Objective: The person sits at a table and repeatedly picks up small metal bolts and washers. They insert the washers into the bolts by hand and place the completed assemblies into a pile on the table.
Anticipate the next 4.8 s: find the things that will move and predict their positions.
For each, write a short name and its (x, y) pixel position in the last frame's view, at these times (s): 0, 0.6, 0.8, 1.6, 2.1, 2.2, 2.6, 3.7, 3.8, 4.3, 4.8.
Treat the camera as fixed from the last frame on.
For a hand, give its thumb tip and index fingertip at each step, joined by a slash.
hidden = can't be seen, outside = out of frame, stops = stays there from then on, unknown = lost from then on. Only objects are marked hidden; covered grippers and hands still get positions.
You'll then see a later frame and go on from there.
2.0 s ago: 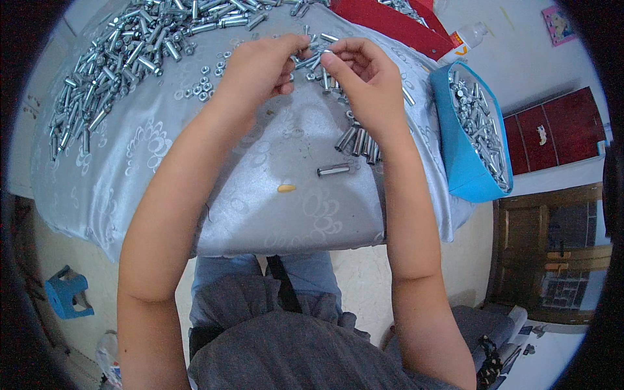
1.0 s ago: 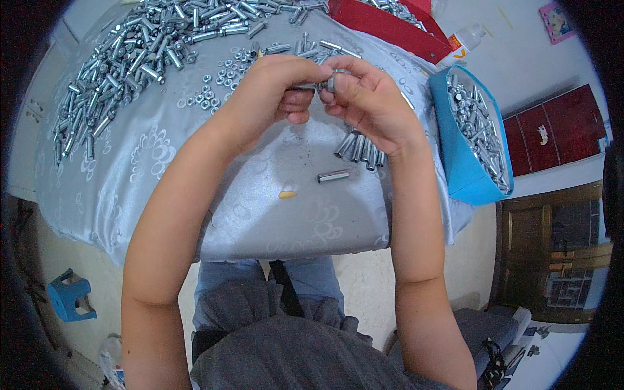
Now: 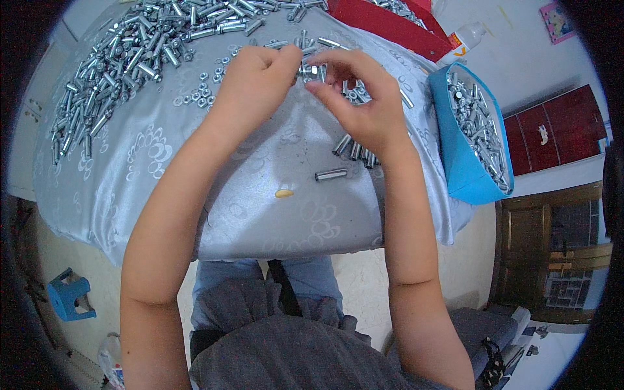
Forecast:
silver sleeved anchor bolt: (300, 71) hidden hidden (308, 84) (310, 88) (317, 89) (317, 82) hidden hidden hidden hidden
silver hex nut: (312, 72) hidden hidden (319, 84) (325, 89) (326, 91) (328, 83) hidden hidden hidden hidden
left hand: (294, 53)/(278, 84) (298, 59)/(280, 85) (301, 61)/(283, 88) (304, 65)/(287, 91) (311, 64)/(296, 97) (313, 64)/(299, 96) (313, 58)/(298, 90) (187, 3)/(196, 19) (190, 2)/(193, 12) (265, 49)/(260, 27) (257, 43)/(261, 31)
right hand: (310, 86)/(319, 66) (320, 90)/(327, 67) (316, 103)/(323, 79) (314, 85)/(324, 79) (317, 88)/(327, 98) (315, 97)/(325, 106) (312, 96)/(329, 101) (408, 41)/(388, 59) (401, 41)/(384, 60) (327, 94)/(333, 80) (328, 94)/(327, 88)

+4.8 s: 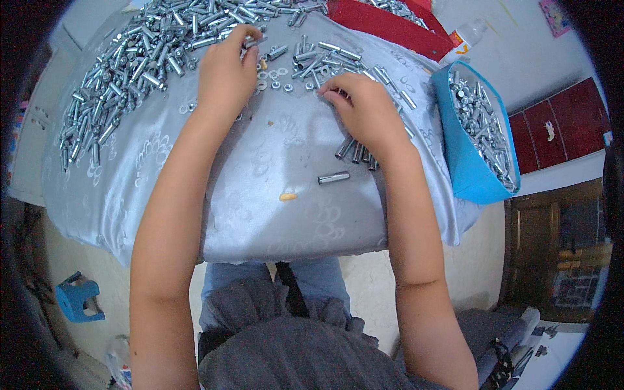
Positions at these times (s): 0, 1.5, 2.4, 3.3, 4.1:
silver metal bolt sleeve: (251, 43) (307, 58) (293, 52) (290, 52) (265, 36)
silver threaded bolt: hidden (336, 58) (306, 65) (303, 64) (279, 43)
small pale scrap: hidden (320, 95) (320, 95) (306, 111) hidden
left hand: (259, 50)/(262, 38) (317, 78)/(312, 49) (282, 44)/(286, 36) (278, 43)/(284, 37) (249, 30)/(254, 26)
right hand: (330, 98)/(329, 92) (368, 53)/(352, 46) (335, 91)/(336, 85) (318, 114)/(320, 104) (302, 196)/(299, 180)

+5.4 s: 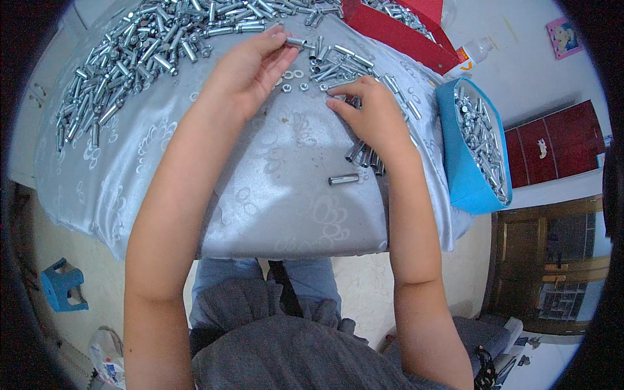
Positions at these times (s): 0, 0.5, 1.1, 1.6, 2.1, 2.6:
silver metal bolt sleeve: (294, 41) (298, 46) (303, 51) (303, 52) (304, 54) (315, 61)
silver threaded bolt: (308, 45) (312, 54) (317, 59) (317, 60) (317, 62) (328, 66)
left hand: (279, 33)/(285, 31) (283, 37)/(288, 36) (289, 42)/(291, 38) (290, 41)/(291, 37) (292, 46)/(294, 42) (304, 55)/(306, 50)
right hand: (335, 104)/(338, 95) (346, 91)/(347, 81) (340, 94)/(341, 82) (335, 109)/(337, 100) (334, 95)/(336, 86) (342, 72)/(348, 71)

